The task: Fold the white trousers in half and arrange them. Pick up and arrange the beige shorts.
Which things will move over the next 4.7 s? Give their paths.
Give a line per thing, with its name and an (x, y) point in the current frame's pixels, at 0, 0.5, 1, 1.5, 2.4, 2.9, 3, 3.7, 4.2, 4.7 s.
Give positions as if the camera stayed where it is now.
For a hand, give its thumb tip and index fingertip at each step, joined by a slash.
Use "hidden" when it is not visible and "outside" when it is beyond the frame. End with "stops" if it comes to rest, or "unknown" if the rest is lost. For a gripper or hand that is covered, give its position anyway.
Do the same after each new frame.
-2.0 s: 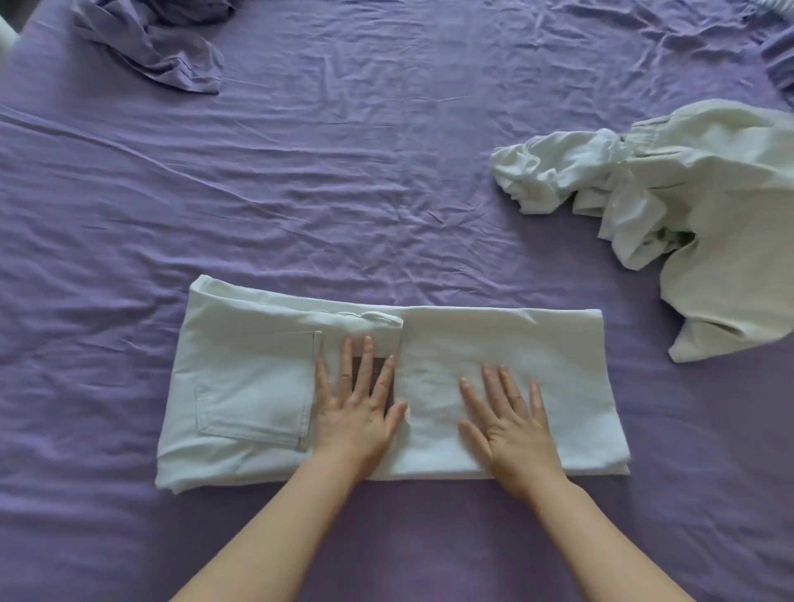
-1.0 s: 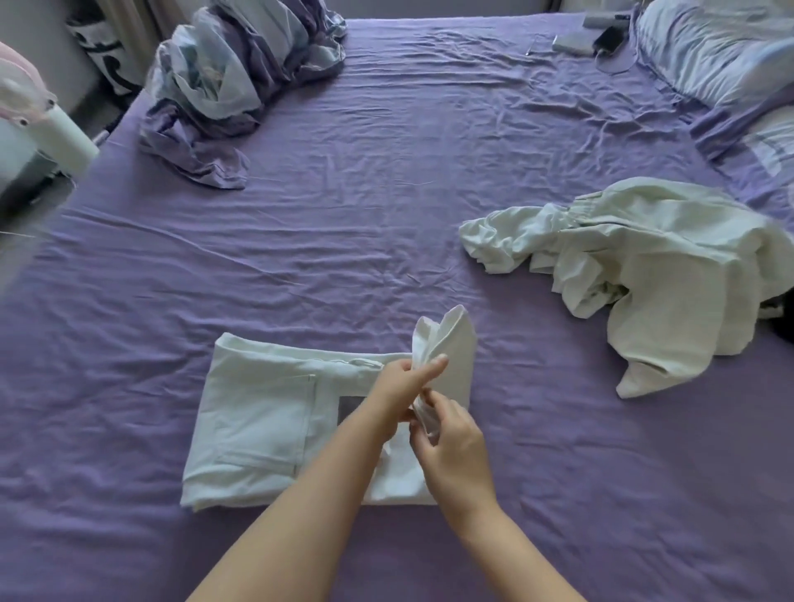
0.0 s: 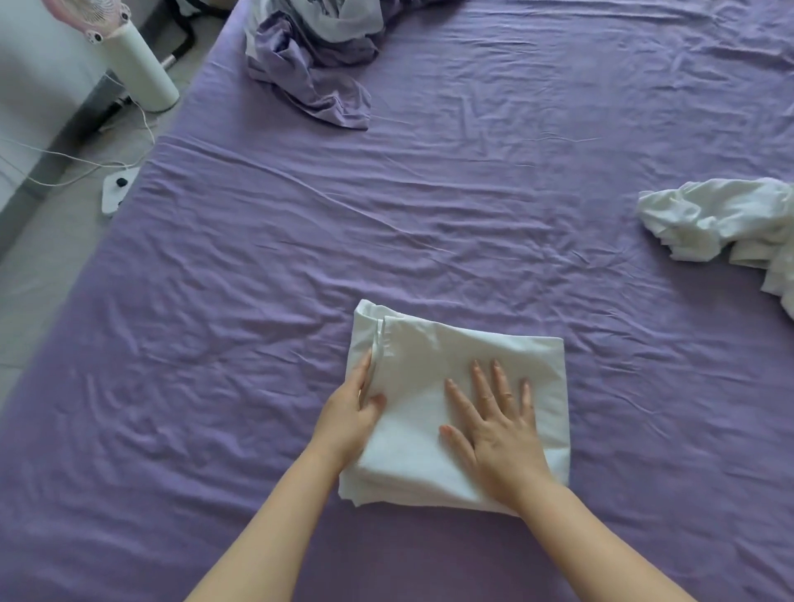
white trousers: (453, 412) (451, 412) (446, 412) (450, 417) (406, 270) (401, 276) (398, 271) (394, 265) stops
beige shorts: (782, 258) (782, 258) (782, 258) (782, 258) (782, 258) (782, 258) (782, 258) (782, 258) (782, 258) outside
left hand: (384, 399)/(380, 348) (379, 355)/(361, 305) (425, 399)/(417, 362) (417, 378)/(379, 335) (353, 243)/(342, 216) (392, 266)/(380, 236) (392, 259)/(381, 224) (516, 370)/(478, 360) (782, 413)/(732, 393) outside
right hand: (446, 414)/(456, 382) (438, 418)/(444, 376) (452, 404)/(458, 369) (501, 399)/(538, 354) (463, 257)/(465, 227) (416, 273)/(430, 246) (416, 271)/(429, 247) (550, 350)/(540, 339) outside outside

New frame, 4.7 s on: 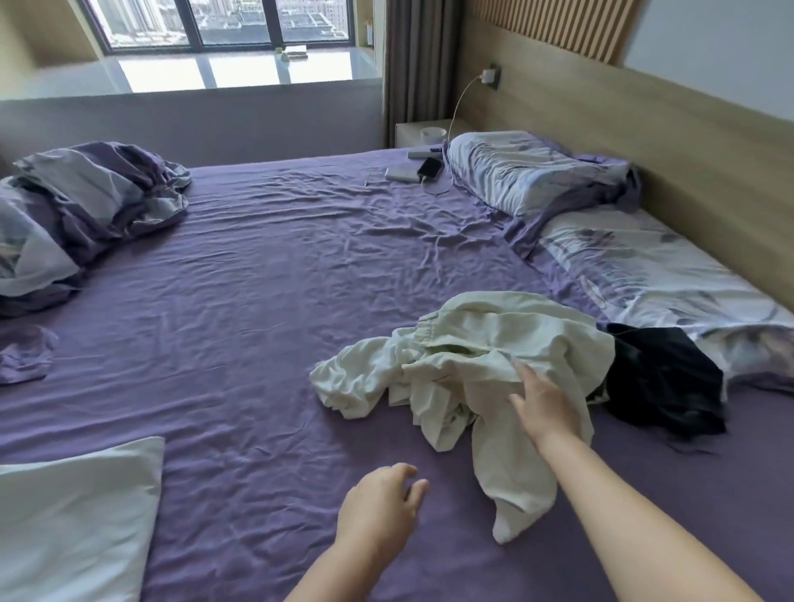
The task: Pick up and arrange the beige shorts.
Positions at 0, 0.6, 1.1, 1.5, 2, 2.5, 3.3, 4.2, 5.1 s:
beige shorts: (511, 379) (473, 503) outside outside outside outside outside outside outside
left hand: (422, 470)/(415, 455) (408, 541)/(417, 547) outside outside outside outside outside outside outside
right hand: (511, 389)/(514, 357) outside outside outside outside outside outside outside outside

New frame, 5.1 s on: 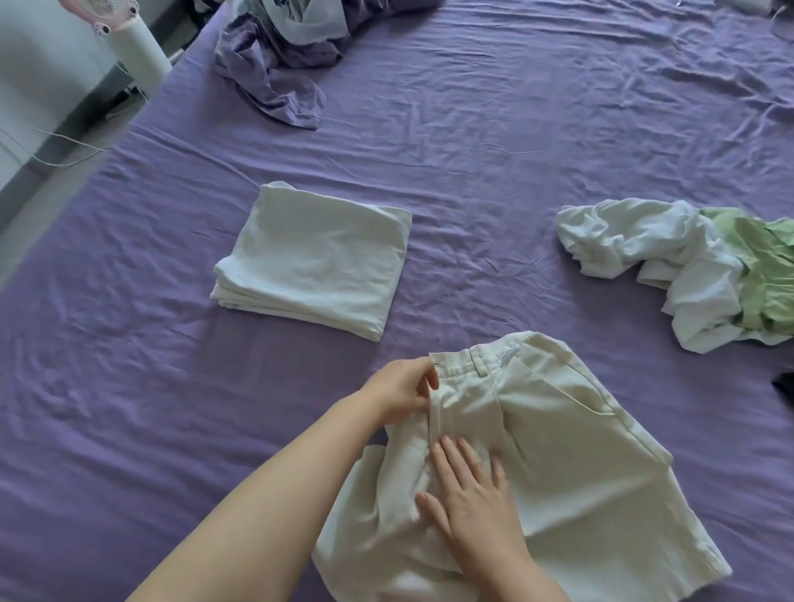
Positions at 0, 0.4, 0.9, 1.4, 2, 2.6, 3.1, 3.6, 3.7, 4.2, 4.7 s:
beige shorts: (515, 478) (509, 479) (505, 469) (476, 474) (564, 550) hidden hidden hidden hidden hidden outside
left hand: (426, 399)/(433, 389) (413, 367)/(421, 358) (410, 359)/(404, 358) (432, 361)/(425, 370) (575, 314)/(547, 342) unknown
right hand: (427, 473)/(441, 458) (434, 467)/(431, 463) (446, 401)/(436, 387) (444, 353)/(448, 355) (587, 329)/(587, 329) unknown

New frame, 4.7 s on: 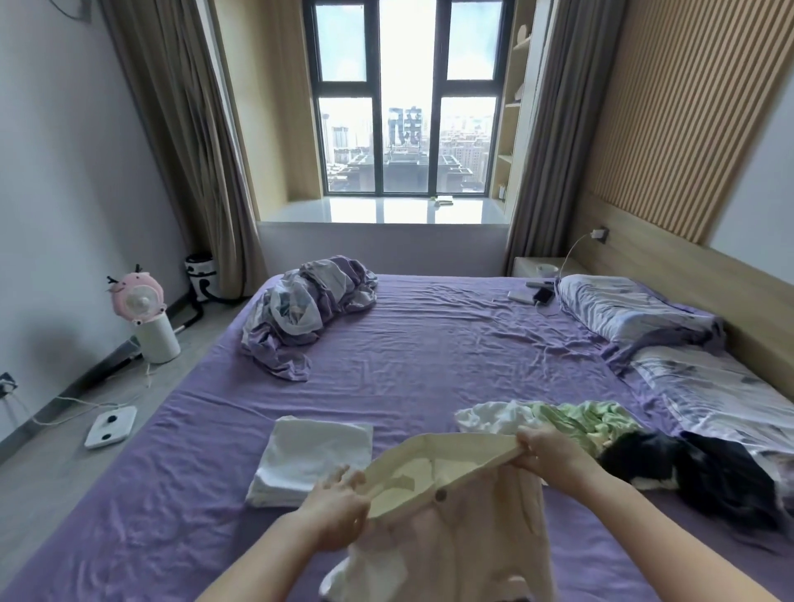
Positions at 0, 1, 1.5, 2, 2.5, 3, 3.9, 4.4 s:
beige shorts: (449, 528) (436, 478) (476, 518) (563, 565) (588, 548) (634, 594) (594, 565) (640, 582)
left hand: (356, 513)/(357, 509) (365, 386)/(351, 379) (387, 385)/(373, 377) (454, 397)/(459, 349) (525, 440)/(514, 443) (632, 409)/(626, 435) (601, 419)/(608, 423) (585, 459)/(553, 397)
right hand: (504, 459)/(522, 457) (551, 427)/(590, 439) (609, 433)/(648, 445) (688, 448)/(713, 468) (673, 443)/(697, 456) (638, 433)/(633, 433) (655, 470)/(676, 461) (621, 444)/(627, 445)

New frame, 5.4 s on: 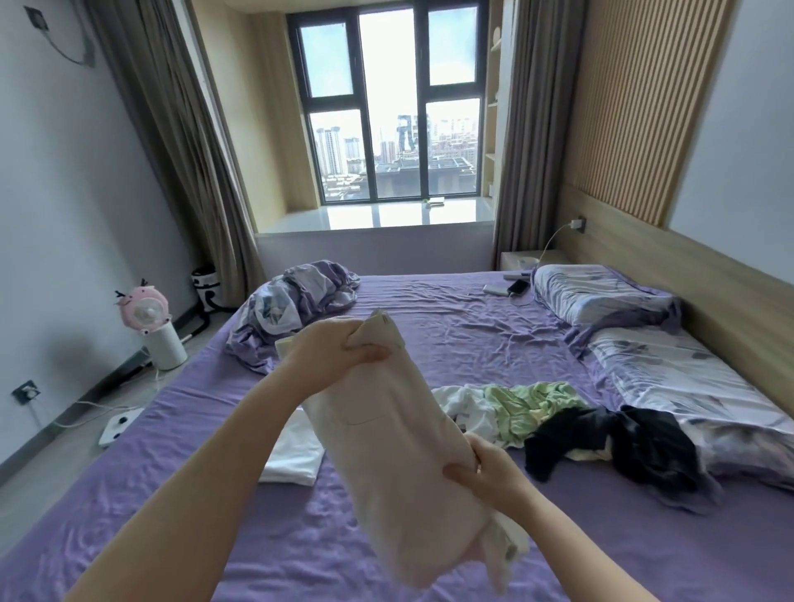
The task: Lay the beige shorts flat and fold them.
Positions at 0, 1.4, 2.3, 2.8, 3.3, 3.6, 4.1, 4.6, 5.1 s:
beige shorts: (399, 453) (421, 492) (433, 497) (447, 519) (446, 512) (442, 507) (442, 505) (448, 518) (452, 520)
left hand: (392, 346)/(375, 350) (433, 410)/(433, 406) (471, 526)/(471, 520) (465, 490)/(466, 474) (484, 508)/(481, 485) (496, 530)/(488, 503) (482, 544)/(479, 523) (456, 558)/(457, 535) outside/(445, 575)
right hand: (447, 471)/(451, 457) (465, 504)/(468, 501) (514, 546)/(504, 536) (534, 554)/(526, 548) (537, 555)/(527, 546) (527, 557)/(524, 534) (514, 552)/(519, 569) (539, 584)/(547, 586) outside/(468, 584)

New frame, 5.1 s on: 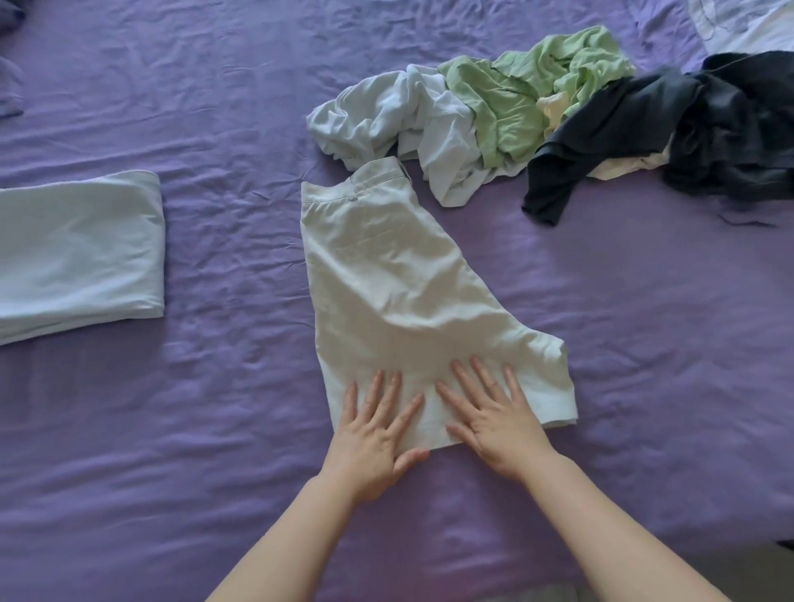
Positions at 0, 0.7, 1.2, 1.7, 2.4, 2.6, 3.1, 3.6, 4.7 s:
beige shorts: (416, 317) (411, 306) (393, 412) (377, 379) (379, 323) (383, 319) (388, 323) (389, 329) (263, 288)
left hand: (425, 444)/(415, 392) (391, 398)/(398, 395) (383, 531)/(371, 504) (408, 355)/(420, 410) (305, 285)/(311, 266) (337, 285)/(352, 250) (381, 338)/(367, 291) (378, 328)/(367, 293) (180, 307)/(178, 315)
right hand: (450, 424)/(447, 389) (441, 408)/(443, 402) (454, 495)/(448, 487) (441, 393)/(446, 389) (395, 265)/(413, 242) (394, 252)/(418, 255) (379, 313)/(383, 283) (382, 314)/(383, 282) (328, 285)/(359, 239)

